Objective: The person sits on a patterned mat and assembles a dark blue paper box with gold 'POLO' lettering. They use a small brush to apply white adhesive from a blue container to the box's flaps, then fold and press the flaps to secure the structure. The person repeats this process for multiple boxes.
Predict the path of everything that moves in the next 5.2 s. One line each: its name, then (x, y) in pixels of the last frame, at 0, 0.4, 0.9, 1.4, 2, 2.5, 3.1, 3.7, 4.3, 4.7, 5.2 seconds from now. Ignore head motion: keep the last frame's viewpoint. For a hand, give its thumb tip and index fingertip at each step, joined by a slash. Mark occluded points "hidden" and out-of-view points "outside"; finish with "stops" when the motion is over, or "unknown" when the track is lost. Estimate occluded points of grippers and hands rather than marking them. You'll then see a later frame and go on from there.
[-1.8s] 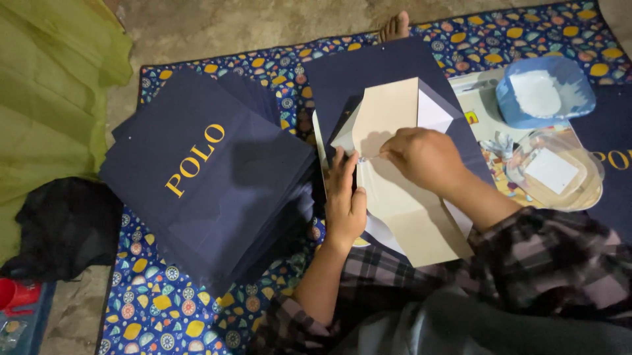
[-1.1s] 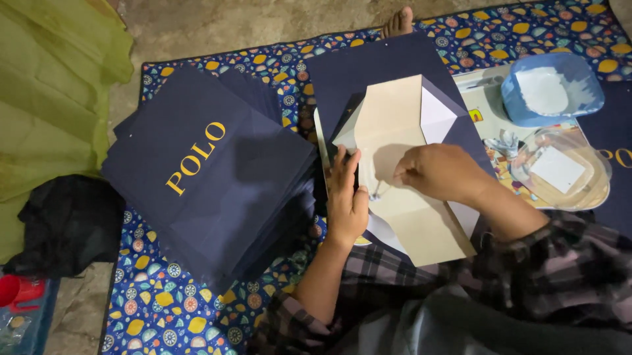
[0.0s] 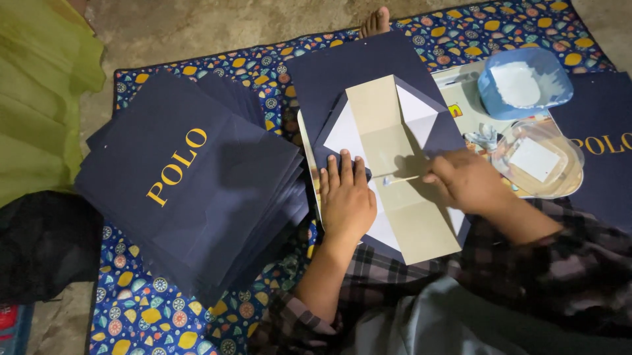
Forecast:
small glue brush: (408, 178) (496, 139) (504, 125) (522, 88) (494, 109) (441, 132) (441, 152) (458, 169) (456, 163) (438, 96) (408, 126)
right hand: (425, 179)/(434, 173) (522, 142)/(523, 143) (514, 113)/(512, 115) (535, 82)/(540, 80) (520, 102)/(518, 107) (453, 124)/(455, 136) (460, 148)/(459, 155) (481, 165)/(478, 171) (463, 160)/(470, 163) (458, 93)/(446, 105) (424, 115)/(419, 125)

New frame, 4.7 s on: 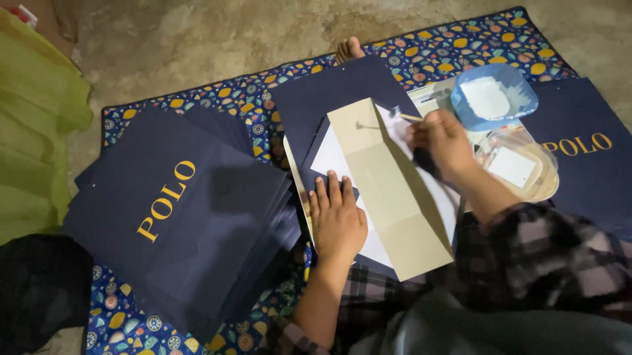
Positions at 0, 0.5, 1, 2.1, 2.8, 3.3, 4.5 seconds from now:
navy paper bag with open cream bottom flaps: (363, 166) (369, 164) (370, 167) (384, 182) stops
small glue brush: (412, 117) (387, 147) (388, 148) (374, 143) (347, 167) (348, 163) (339, 174)
left hand: (354, 207)/(345, 178) (358, 205)/(348, 176) (357, 192)/(347, 166) (368, 209)/(363, 180) (372, 208)/(366, 182) (371, 207)/(366, 180) (372, 207)/(364, 189)
right hand: (430, 114)/(420, 125) (401, 136)/(397, 145) (401, 138)/(398, 146) (388, 140)/(391, 139) (352, 166)/(356, 164) (359, 164)/(364, 158) (344, 171)/(351, 171)

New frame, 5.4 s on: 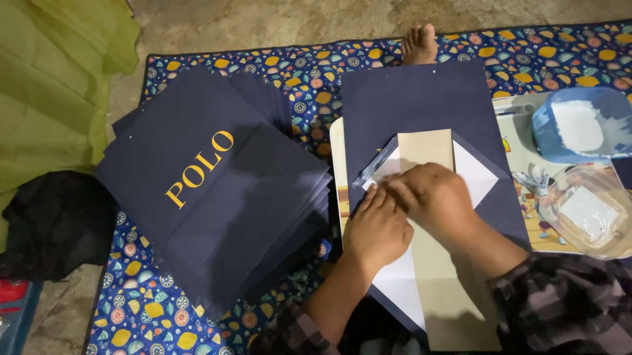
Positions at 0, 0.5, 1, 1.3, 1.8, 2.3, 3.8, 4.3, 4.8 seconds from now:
small glue brush: (381, 184) (410, 145) (413, 157) (441, 139) (595, 141) (598, 137) (442, 140) (479, 138) (475, 146)
left hand: (409, 223)/(400, 202) (405, 220)/(409, 188) stops
right hand: (387, 182)/(397, 188) (418, 151)/(424, 149) (423, 164)/(427, 161) (455, 146)/(461, 143) (612, 146)/(622, 150) (627, 138)/(626, 149) (457, 139)/(458, 133) (499, 135)/(503, 135) (492, 141)/(493, 140)

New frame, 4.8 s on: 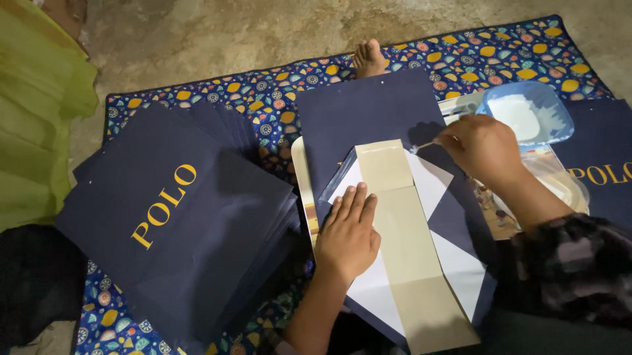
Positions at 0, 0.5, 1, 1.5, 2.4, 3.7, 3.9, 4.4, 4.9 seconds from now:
small glue brush: (430, 145) (439, 152) (478, 171) (442, 155) (451, 149) (402, 141) (439, 131) (456, 211) (338, 193)
left hand: (372, 227)/(373, 195) (372, 228)/(373, 195) (370, 227)/(373, 196) (370, 226)/(373, 195) (370, 227)/(370, 196) (370, 226)/(370, 195) (370, 224)/(371, 193) (364, 224)/(365, 194) (373, 223)/(369, 207)
right hand: (443, 139)/(444, 138) (452, 151)/(456, 155) (493, 161)/(494, 163) (443, 151)/(455, 150) (464, 142)/(468, 137) (410, 133)/(412, 134) (457, 128)/(465, 124) (485, 217)/(482, 213) (341, 193)/(348, 191)

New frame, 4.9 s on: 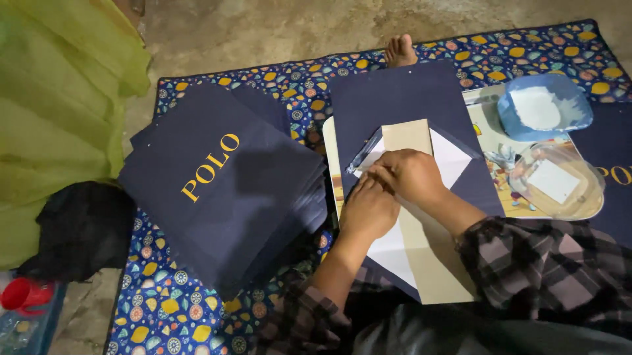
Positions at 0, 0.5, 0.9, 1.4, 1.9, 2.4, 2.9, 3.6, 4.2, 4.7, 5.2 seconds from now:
navy paper bag with open cream bottom flaps: (415, 176) (413, 176) (410, 176) (408, 172) (386, 145) (395, 146) stops
small glue brush: (368, 169) (371, 163) (408, 125) (480, 235) (451, 181) (467, 180) (550, 133) (469, 220) (487, 183) (490, 183) (467, 234)
left hand: (398, 199)/(395, 185) (394, 198)/(392, 185) (392, 200)/(393, 172) (380, 197)/(387, 169) (369, 206)/(368, 178) (409, 220)/(407, 184) (417, 229)/(414, 186) (416, 224)/(415, 182) stops
right hand: (371, 168)/(378, 167) (378, 161)/(385, 160) (415, 130)/(422, 130) (509, 247)/(504, 247) (471, 186)/(471, 185) (488, 178)/(486, 179) (571, 134)/(575, 141) (480, 230)/(481, 220) (501, 196)/(499, 192) (505, 192)/(505, 188) (478, 249)/(482, 244)

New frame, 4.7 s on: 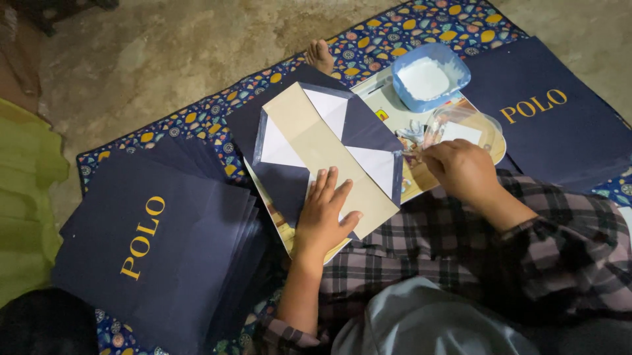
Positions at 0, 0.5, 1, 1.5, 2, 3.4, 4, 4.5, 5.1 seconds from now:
small glue brush: (414, 154) (410, 209) (415, 182) (414, 159) (417, 153) (409, 204) (439, 161) (439, 76) (437, 76)
right hand: (428, 159)/(428, 155) (423, 219)/(425, 213) (423, 190)/(425, 181) (427, 170)/(430, 165) (432, 161)/(432, 153) (427, 203)/(429, 203) (445, 159)/(443, 163) (452, 72)/(451, 70) (454, 73)/(451, 69)

